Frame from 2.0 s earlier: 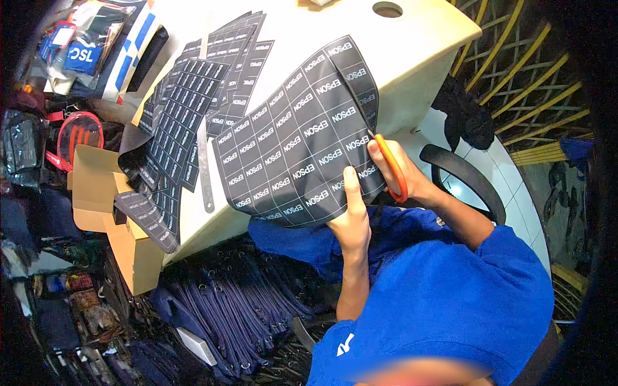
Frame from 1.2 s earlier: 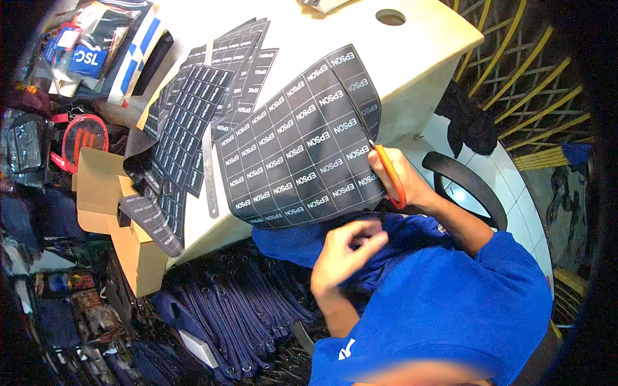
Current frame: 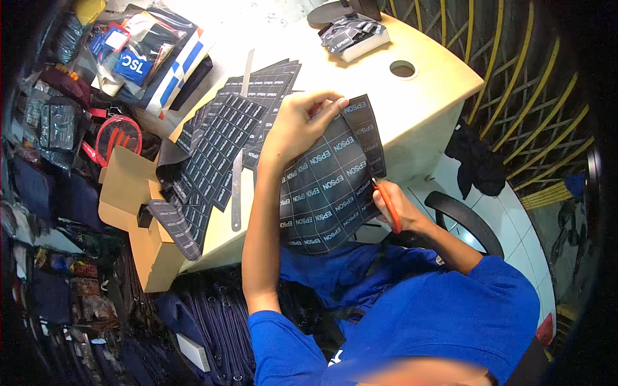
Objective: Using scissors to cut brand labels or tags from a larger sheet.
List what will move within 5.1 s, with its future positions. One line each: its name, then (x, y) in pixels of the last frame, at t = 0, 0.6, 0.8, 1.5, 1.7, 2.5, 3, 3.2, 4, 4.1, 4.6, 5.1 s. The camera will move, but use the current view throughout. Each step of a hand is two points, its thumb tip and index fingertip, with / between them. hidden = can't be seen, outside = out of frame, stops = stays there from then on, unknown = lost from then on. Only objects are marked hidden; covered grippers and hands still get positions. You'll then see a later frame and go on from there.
orange-handled scissors: (376, 184) (377, 186) (378, 185) (373, 174) (372, 174) (371, 180) (370, 181) (370, 179) (370, 170) (378, 161) (407, 158) (362, 204)
black EPSON label sheet: (323, 179) (318, 187) (316, 185) (306, 181) (303, 180) (300, 185) (299, 187) (299, 186) (294, 183) (290, 176) (298, 136) (304, 146)
black EPSON label strip: hidden hidden hidden hidden hidden hidden hidden hidden (342, 121) (327, 110) (295, 78) (218, 163)
left hand: (343, 107)/(339, 106) (329, 120)/(336, 105) (328, 120)/(330, 99) (311, 115)/(303, 91) (308, 122)/(309, 91) (307, 136)/(319, 108) (307, 144)/(326, 114) (307, 145)/(325, 114) (289, 132)/(305, 98) (278, 119)/(290, 85) (257, 88)/(253, 72) (204, 190)/(196, 190)
right hand: (370, 192)/(377, 200) (373, 196)/(369, 198) (374, 196)/(371, 198) (371, 188)/(374, 191) (372, 189)/(372, 193) (368, 193)/(369, 195) (365, 194)/(374, 198) (365, 192)/(374, 198) (369, 184)/(367, 186) (379, 178)/(379, 186) (413, 173)/(412, 189) (365, 228)/(371, 228)

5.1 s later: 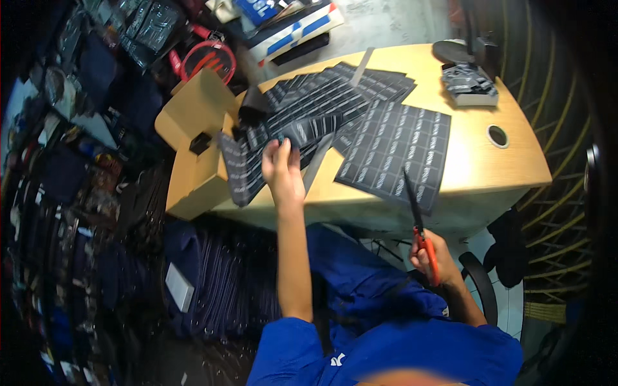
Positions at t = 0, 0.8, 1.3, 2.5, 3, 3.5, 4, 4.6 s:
orange-handled scissors: (419, 228) (327, 256) (293, 322) (322, 365) (313, 369) stops
black EPSON label strip: (309, 130) (303, 304) (274, 327) (259, 374) (258, 379) (261, 383) (264, 379) (261, 384)
left hand: (285, 147)/(276, 144) (300, 325)/(293, 310) (276, 337)/(268, 321) (263, 378)/(241, 360) (263, 381)/(240, 364) (266, 382)/(246, 372) (267, 381)/(247, 365) (267, 385)/(248, 374)
right hand: (413, 250)/(415, 253) (308, 286)/(322, 283) (287, 341)/(290, 331) outside/(340, 356) outside/(335, 362) outside/(335, 358) stops

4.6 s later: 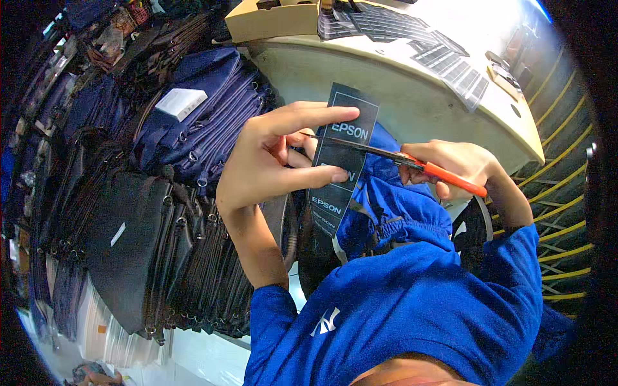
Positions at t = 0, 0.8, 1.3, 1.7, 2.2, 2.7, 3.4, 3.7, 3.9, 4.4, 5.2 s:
orange-handled scissors: (406, 159) (405, 162) (403, 161) (404, 163) (404, 163) (401, 162) (402, 162) (400, 161) (407, 125) (418, 59) (398, 72)
black EPSON label strip: (339, 161) (339, 162) (338, 161) (338, 164) (337, 165) (336, 164) (333, 163) (326, 184) (329, 180) (347, 173) (351, 139)
single black EPSON label: hidden hidden hidden hidden hidden hidden hidden (342, 111) (344, 103) (386, 77) hidden
left hand: (335, 176)/(350, 113) (330, 181)/(342, 117) (332, 179)/(343, 114) (333, 183)/(344, 117) (333, 184)/(344, 118) (331, 178)/(346, 115) (327, 179)/(340, 117) (323, 178)/(337, 110) (335, 172)/(343, 100) (349, 167)/(353, 111) (352, 143)/(349, 104)
right hand: (429, 198)/(409, 177) (427, 199)/(409, 179) (420, 189)/(419, 181) (420, 193)/(425, 183) (419, 193)/(424, 183) (412, 187)/(425, 184) (412, 192)/(420, 185) (408, 187)/(426, 178) (400, 153)/(405, 155) (398, 78)/(402, 77) (391, 95)/(382, 94)

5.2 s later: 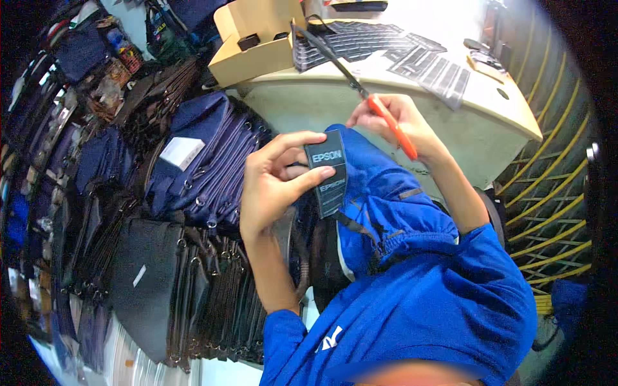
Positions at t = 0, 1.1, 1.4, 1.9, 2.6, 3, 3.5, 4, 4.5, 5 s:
orange-handled scissors: (365, 95) (387, 161) (388, 176) (386, 178) stops
black EPSON label strip: (328, 172) (295, 184) (309, 194) (321, 200) stops
left hand: (329, 175)/(321, 139) (301, 185)/(281, 132) (312, 199)/(300, 141) (319, 208)/(319, 151) (324, 204)/(323, 151) (322, 207)/(321, 151) stops
right hand: (361, 121)/(355, 120) (395, 187)/(383, 172) (406, 204)/(392, 190) (408, 209)/(392, 195) (406, 206)/(392, 197) (404, 204)/(392, 198) (403, 206)/(393, 198) (401, 204)/(403, 200) (399, 204)/(408, 199) (400, 203)/(411, 196)

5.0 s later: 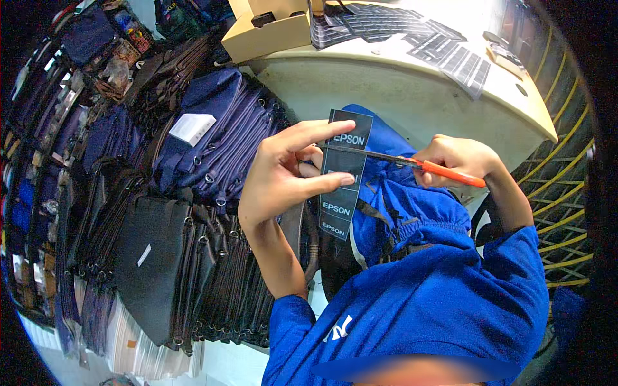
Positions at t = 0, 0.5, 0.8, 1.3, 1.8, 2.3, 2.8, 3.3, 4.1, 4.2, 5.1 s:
orange-handled scissors: (406, 161) (400, 158) (409, 120) (413, 63) (448, 42) (381, 89) (394, 90) (411, 153) (409, 168) stops
black EPSON label strip: (343, 176) (337, 193) (341, 188) (356, 187) (351, 183) (356, 152) (347, 144) (316, 156) (339, 179) stops
single black EPSON label: hidden (344, 126) (346, 120) (387, 97) hidden hidden hidden hidden hidden hidden hidden
left hand: (342, 186)/(346, 126) (344, 181)/(342, 120) (346, 177)/(344, 114) (363, 180)/(365, 127) (360, 166)/(350, 136) (356, 148)/(348, 114) (349, 149)/(343, 111) (320, 167)/(309, 114) (341, 193)/(344, 138) (342, 193)/(345, 138) (337, 197)/(345, 143)
right hand: (422, 185)/(432, 180) (413, 181)/(432, 175) (405, 151)/(408, 153) (398, 91)/(400, 89) (443, 50)/(450, 49) (376, 123)/(375, 123) (383, 121)/(381, 115) (415, 180)/(407, 165) (429, 199)/(415, 185) (428, 199)/(415, 186) (422, 197)/(424, 189)

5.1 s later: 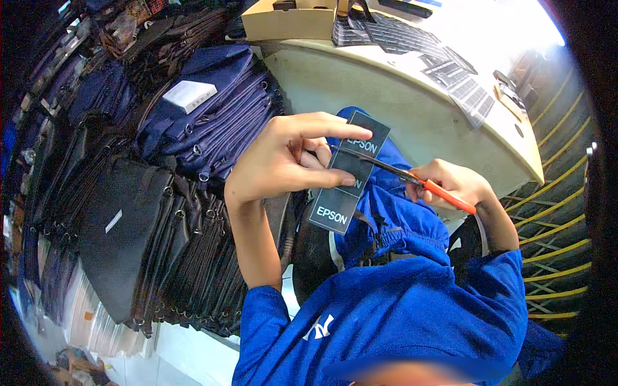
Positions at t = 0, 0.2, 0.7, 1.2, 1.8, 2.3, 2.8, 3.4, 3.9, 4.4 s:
orange-handled scissors: (410, 178) (410, 177) (408, 176) (426, 124) (463, 73) (448, 83) (392, 112) (392, 134) (418, 174) (416, 181)
black EPSON label strip: (349, 173) (348, 172) (337, 192) (355, 190) (311, 184) (328, 141) (365, 141) (346, 116) (337, 127) (363, 151)
single black EPSON label: hidden hidden (363, 132) (381, 134) (445, 77) hidden hidden hidden hidden hidden
left hand: (343, 188)/(363, 136) (343, 188)/(363, 136) (344, 188)/(361, 132) (361, 182)/(378, 135) (314, 173)/(329, 119) (329, 131)/(320, 89) (366, 134)/(351, 90) (349, 139)/(347, 97) (337, 155)/(337, 102) (354, 181)/(369, 132)
right hand: (420, 205)/(419, 199) (418, 203)/(421, 199) (412, 202)/(424, 197) (408, 149)/(401, 151) (451, 84)/(451, 88) (438, 89)/(437, 95) (373, 137)/(370, 133) (382, 172)/(390, 131) (422, 205)/(407, 182) (430, 210)/(409, 196)

